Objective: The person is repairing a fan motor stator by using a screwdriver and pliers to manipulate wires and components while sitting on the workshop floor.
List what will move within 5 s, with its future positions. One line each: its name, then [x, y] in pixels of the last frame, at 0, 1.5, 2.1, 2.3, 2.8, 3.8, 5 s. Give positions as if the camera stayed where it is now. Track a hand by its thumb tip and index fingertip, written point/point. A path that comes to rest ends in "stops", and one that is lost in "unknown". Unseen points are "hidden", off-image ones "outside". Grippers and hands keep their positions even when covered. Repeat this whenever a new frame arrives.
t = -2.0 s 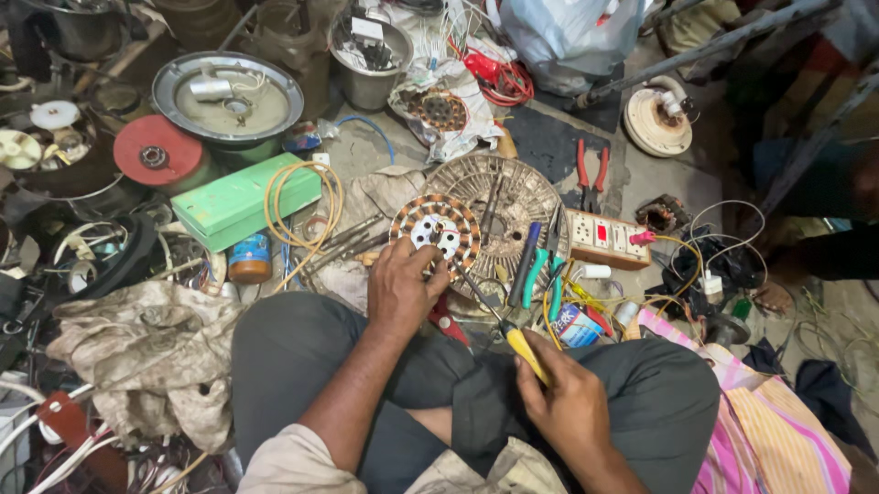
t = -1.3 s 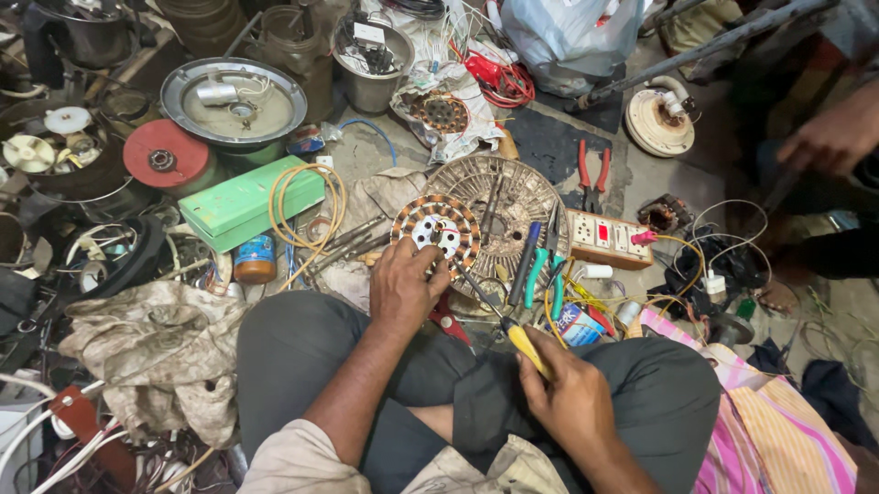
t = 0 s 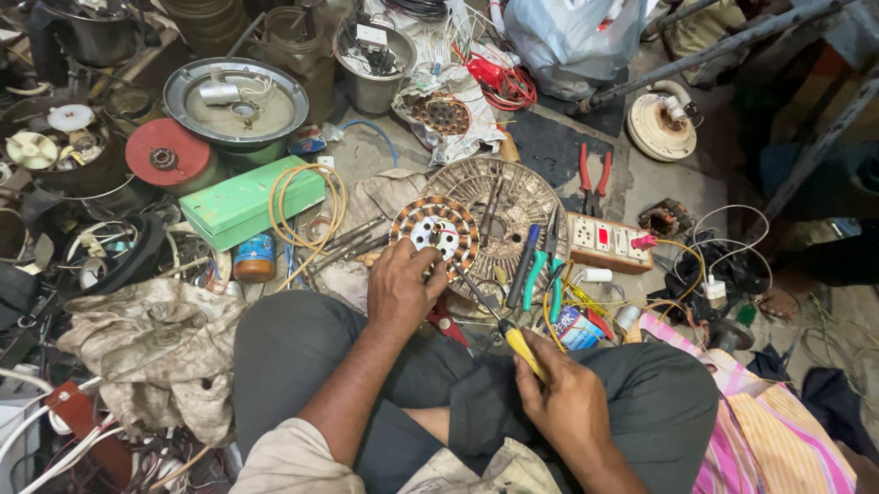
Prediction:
yellow-handled soldering iron: [508, 329] [507, 328] [513, 327] [511, 327] [508, 328] [504, 329] [541, 322]
right hand: [518, 361]/[528, 332] [518, 359]/[527, 330] [523, 355]/[532, 329] [521, 355]/[530, 330] [519, 358]/[529, 331] [515, 361]/[523, 331] [545, 350]/[558, 324]

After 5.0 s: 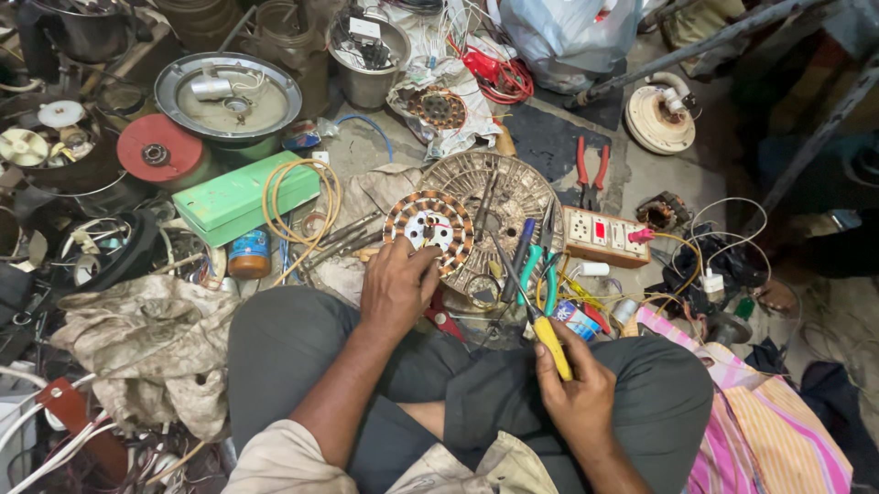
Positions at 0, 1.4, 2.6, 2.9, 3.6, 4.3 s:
yellow-handled soldering iron: [537, 318] [534, 321] [523, 319] [528, 316] [576, 286] [538, 260]
left hand: [435, 268]/[436, 253] [424, 264]/[425, 244] [373, 251]/[370, 240] [371, 252]/[364, 237] [372, 253]/[370, 245] [381, 241]/[375, 237]
right hand: [542, 347]/[554, 320] [540, 350]/[554, 326] [534, 349]/[546, 325] [539, 347]/[550, 322] [585, 319]/[600, 295] [556, 296]/[567, 263]

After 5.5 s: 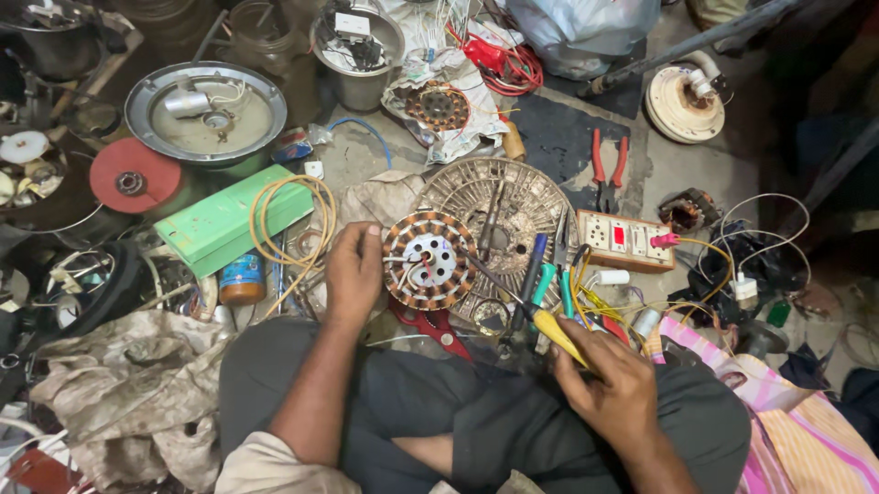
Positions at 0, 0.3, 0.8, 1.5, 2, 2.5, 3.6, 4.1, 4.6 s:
yellow-handled soldering iron: [536, 314] [530, 313] [526, 312] [711, 197] [620, 162] [609, 166] [618, 174] stops
left hand: [375, 229]/[375, 231] [378, 230]/[378, 234] [376, 230]/[375, 229] [379, 231]/[380, 230] [373, 227]/[376, 228] [366, 232]/[375, 229] [345, 262]/[344, 256] [353, 281]/[360, 277] [499, 356]/[465, 298]
right hand: [559, 349]/[566, 317] [552, 349]/[559, 319] [550, 348]/[557, 317] [676, 268]/[720, 230] [655, 173]/[653, 163] [635, 184]/[639, 182] [457, 462]/[444, 446] [589, 291]/[586, 284] [594, 284]/[595, 279]

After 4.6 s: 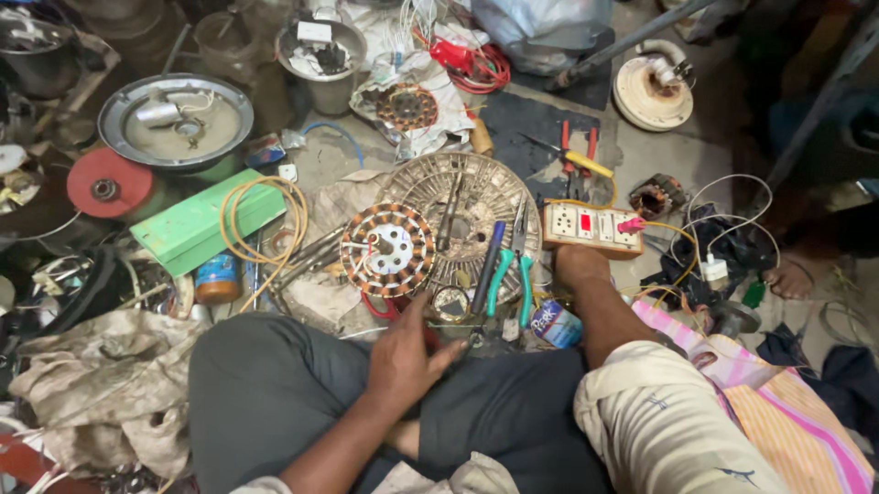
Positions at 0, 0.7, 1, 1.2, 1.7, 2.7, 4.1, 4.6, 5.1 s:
translucent yellow screwdriver: hidden [602, 256] [592, 265] [534, 326] [492, 326] [523, 303] [490, 321] [524, 294] [482, 335]
left hand: [460, 343]/[423, 290] [454, 333]/[430, 290] [460, 334]/[432, 292] [461, 335]/[431, 297] [460, 337]/[434, 296] [462, 335]/[430, 297] [459, 330]/[430, 288] stops
right hand: [561, 269]/[562, 264] [612, 220]/[620, 190] [571, 273]/[555, 251] [499, 304]/[490, 291] [468, 318]/[473, 308] [510, 290]/[498, 289] [473, 322]/[475, 305] [518, 290]/[511, 282] [474, 338]/[469, 322]

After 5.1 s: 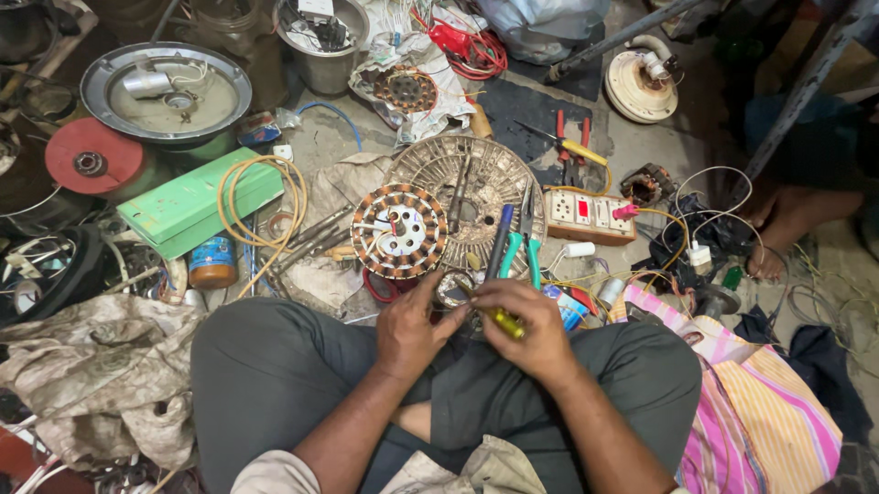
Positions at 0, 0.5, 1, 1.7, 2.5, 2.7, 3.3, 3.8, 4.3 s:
translucent yellow screwdriver: [497, 316] [544, 287] [531, 268] [467, 211] [459, 215] [457, 216] [454, 212] [457, 216] [456, 219]
left hand: [466, 308]/[439, 269] [469, 310]/[442, 268] [461, 307]/[439, 265] [330, 248]/[316, 232] [349, 246]/[334, 222] stops
right hand: [486, 319]/[481, 303] [524, 287]/[527, 275] [532, 275]/[527, 257] [477, 221]/[466, 199] [469, 224]/[457, 202] [467, 225]/[454, 202] [466, 228]/[452, 204] [468, 227]/[454, 205] [473, 235]/[458, 215]

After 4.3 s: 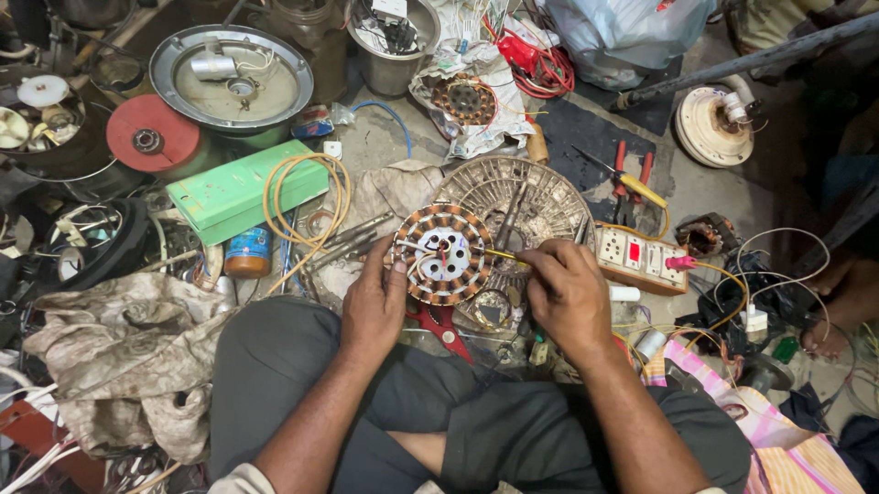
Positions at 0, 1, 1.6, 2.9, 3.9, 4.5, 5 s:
translucent yellow screwdriver: [519, 258] [520, 256] [518, 265] [515, 262] [521, 260] [567, 263] [549, 264]
left hand: [400, 263]/[390, 235] [398, 264]/[390, 235] [400, 264]/[390, 236] [398, 264]/[390, 237] [398, 266]/[389, 237] [397, 268]/[392, 256] [400, 269]/[392, 255]
right hand: [535, 277]/[523, 254] [530, 278]/[524, 257] [526, 282]/[518, 264] [531, 280]/[518, 262] [541, 280]/[530, 258] [560, 266]/[573, 253] [543, 271]/[553, 258]

